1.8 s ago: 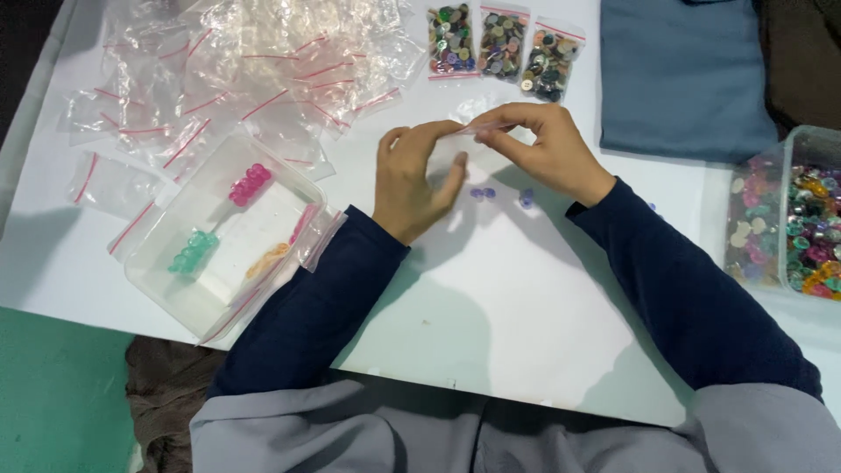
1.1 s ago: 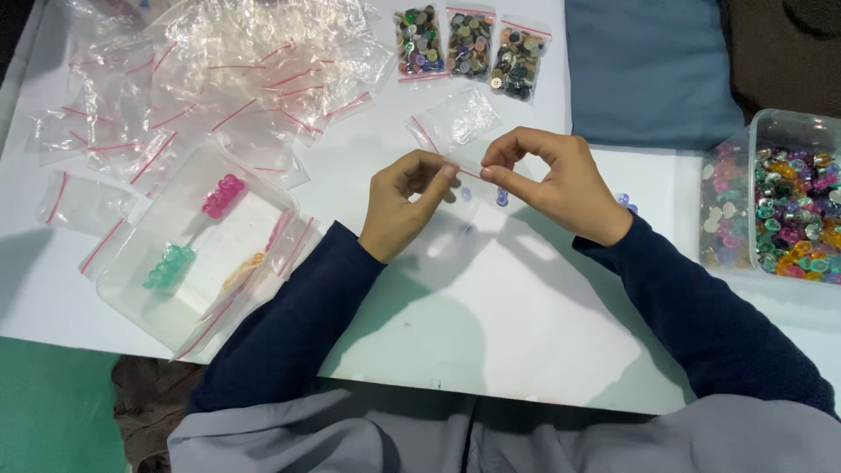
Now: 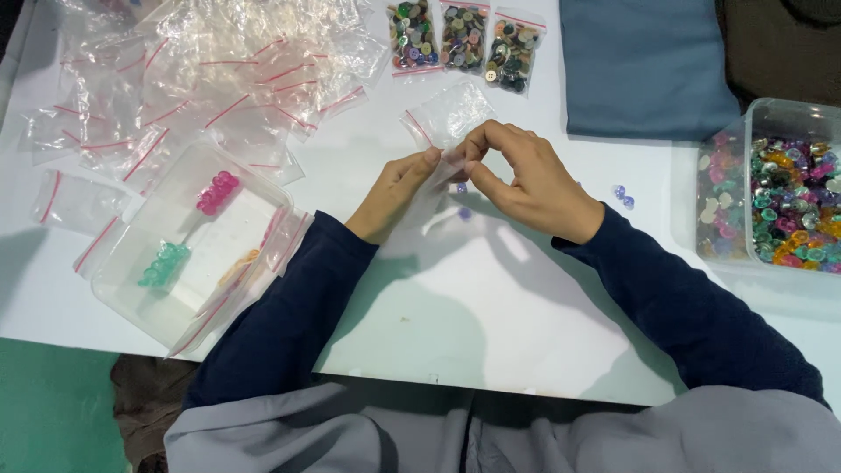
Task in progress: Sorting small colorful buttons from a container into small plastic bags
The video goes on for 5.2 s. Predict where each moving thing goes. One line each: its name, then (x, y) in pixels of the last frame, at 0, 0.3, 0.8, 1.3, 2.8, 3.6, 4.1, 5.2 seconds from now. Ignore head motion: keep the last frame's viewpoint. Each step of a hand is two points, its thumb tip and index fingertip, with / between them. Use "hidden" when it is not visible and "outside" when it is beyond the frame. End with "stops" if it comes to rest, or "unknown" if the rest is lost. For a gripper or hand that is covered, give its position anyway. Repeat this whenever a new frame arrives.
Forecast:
small clear zip bag with red seal: (435, 188) (437, 193) (414, 161) (414, 165) (446, 201) (449, 203) (442, 205) (450, 193)
pair of purple buttons: (463, 202) (463, 202) (463, 202) (476, 190) (466, 202) hidden hidden hidden
pair of purple buttons: (496, 191) (496, 191) (496, 191) (496, 191) (496, 191) (496, 191) hidden (511, 140)
left hand: (437, 151)/(456, 168) (449, 143)/(454, 182) (381, 110)/(433, 120) (387, 116)/(434, 121) (449, 169)/(474, 163) (437, 166)/(484, 187) (433, 159)/(472, 177) (434, 172)/(471, 162)
right hand: (468, 165)/(464, 163) (469, 158)/(460, 158) (470, 217)/(450, 182) (467, 200)/(458, 185) (485, 158)/(485, 159) (478, 192)/(475, 203) (473, 174)/(473, 183) (498, 148)/(507, 141)

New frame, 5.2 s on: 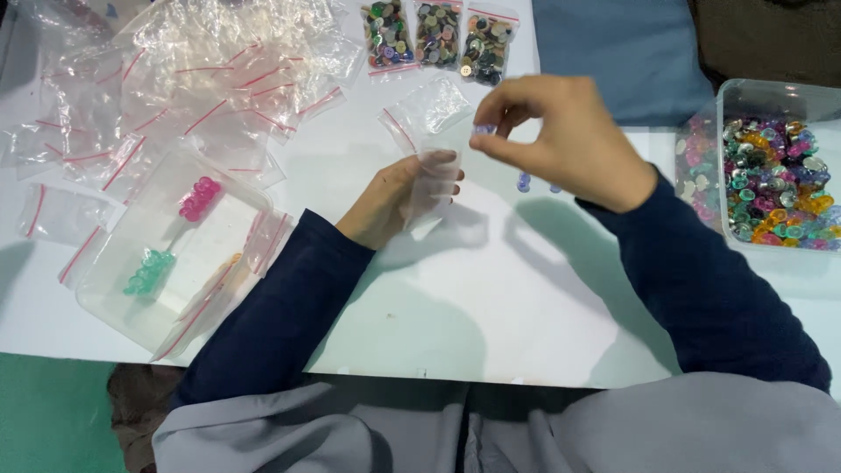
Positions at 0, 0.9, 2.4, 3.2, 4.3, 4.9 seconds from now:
small clear zip bag with red seal: (432, 188) (408, 165) (487, 176) (500, 189) (499, 185) (498, 176)
pair of purple buttons: (484, 130) (425, 198) hidden hidden hidden hidden
pair of purple buttons: (555, 188) (555, 188) (555, 188) (538, 139) hidden hidden
left hand: (413, 167)/(453, 156) (369, 128)/(424, 125) (461, 134)/(502, 137) (483, 157)/(527, 164) (482, 151)/(527, 159) (471, 140)/(520, 149)
right hand: (473, 139)/(482, 132) (528, 183)/(514, 153) (554, 147)/(557, 129) (531, 147)/(530, 135) (562, 145)/(561, 133) (534, 120)/(539, 118)

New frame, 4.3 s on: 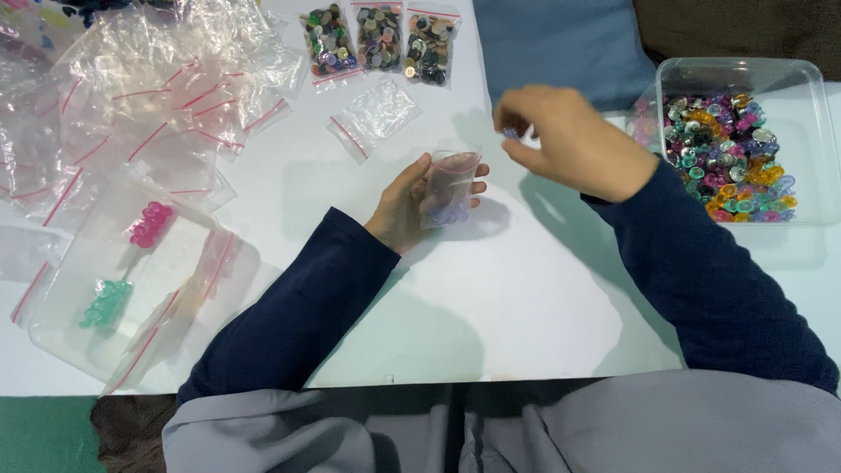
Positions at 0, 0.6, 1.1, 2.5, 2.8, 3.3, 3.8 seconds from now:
small clear zip bag with red seal: (449, 188) (443, 179) (453, 135) (466, 136) (466, 135) (456, 136) (449, 137)
left hand: (426, 156)/(476, 159) (414, 146)/(467, 150) (409, 138)/(435, 120) (444, 181)/(442, 158) (439, 176)/(439, 156) (443, 178)/(438, 158) (446, 181)/(443, 167)
right hand: (506, 143)/(504, 131) (464, 122)/(473, 119) (435, 163)/(435, 154) (453, 164)/(449, 156) (445, 170)/(443, 157) (451, 163)/(442, 147) (451, 173)/(442, 149)

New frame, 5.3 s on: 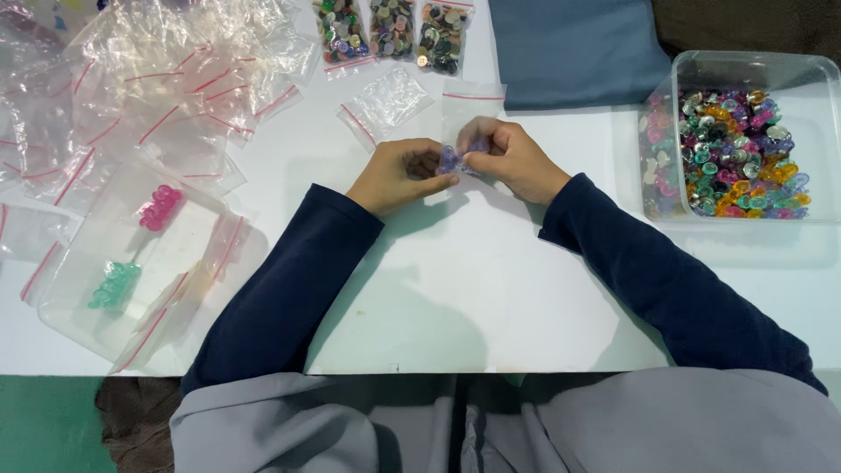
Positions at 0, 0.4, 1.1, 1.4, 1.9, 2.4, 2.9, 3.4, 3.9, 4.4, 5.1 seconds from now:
small clear zip bag with red seal: (468, 130) (474, 133) (478, 132) (477, 132) (475, 131) (460, 121) (453, 125) (452, 128) (448, 127) (444, 126) (454, 131)
left hand: (456, 182)/(454, 163) (455, 178)/(450, 166) (455, 175)/(448, 161) (455, 178)/(449, 162) (451, 163)/(450, 163) (446, 158)/(447, 148) (448, 154)/(442, 139) (453, 154)/(444, 146) (443, 144)/(438, 141) (459, 165)/(452, 150) (456, 166)/(449, 147)
right hand: (459, 164)/(460, 150) (463, 167)/(460, 149) (455, 167)/(456, 150) (453, 168)/(457, 146) (456, 165)/(458, 140) (475, 137)/(466, 127) (472, 143)/(467, 129) (471, 145)/(466, 131) (470, 145)/(464, 137) (465, 147)/(458, 134) (460, 151)/(454, 140)

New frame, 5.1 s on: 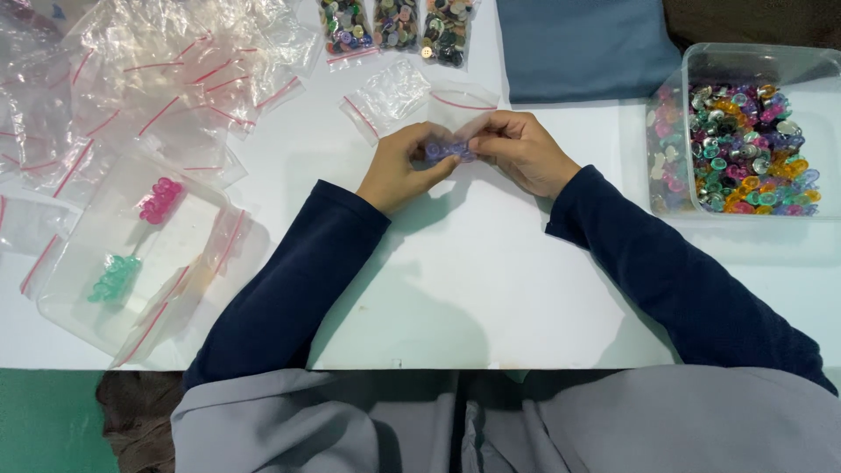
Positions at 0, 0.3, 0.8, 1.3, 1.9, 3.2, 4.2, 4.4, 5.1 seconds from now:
small clear zip bag with red seal: (456, 125) (456, 125) (463, 118) (470, 121) (474, 124) (468, 130) (454, 156) (453, 163) (453, 163)
left hand: (457, 160)/(451, 141) (453, 161)/(452, 146) (454, 152)/(453, 139) (460, 160)/(456, 132) (455, 144)/(459, 143) (455, 150)/(448, 148) (440, 132)/(450, 131) (432, 116)/(440, 139) (443, 121)/(442, 156)
right hand: (462, 145)/(456, 134) (460, 151)/(451, 137) (464, 142)/(458, 131) (466, 141)/(460, 130) (465, 149)/(464, 136) (457, 159)/(456, 139) (475, 119)/(465, 144) (468, 122)/(465, 152) (470, 122)/(466, 155)

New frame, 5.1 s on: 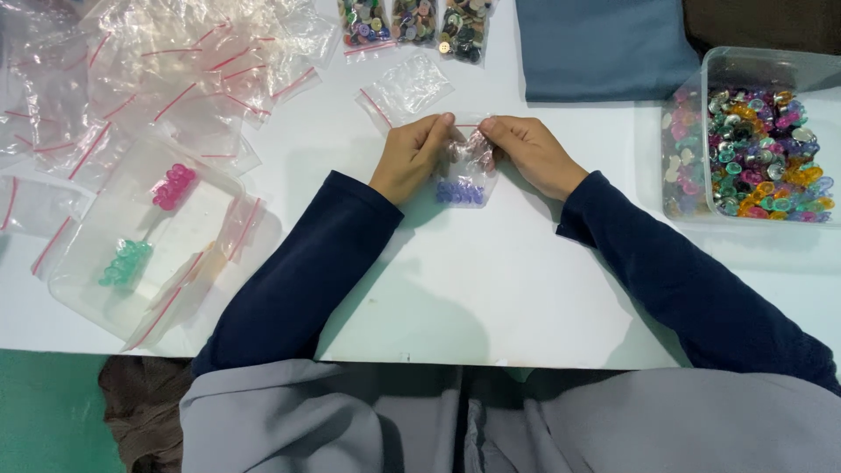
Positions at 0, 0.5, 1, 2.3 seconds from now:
small clear zip bag with red seal: (464, 160) (462, 159) (464, 163) (418, 117)
left hand: (457, 117)/(454, 153) (454, 117)/(456, 150) (455, 122)/(461, 150) (425, 138)/(418, 131)
right hand: (482, 120)/(477, 152) (480, 117)/(473, 150) (480, 122)/(477, 151) (434, 149)/(432, 137)

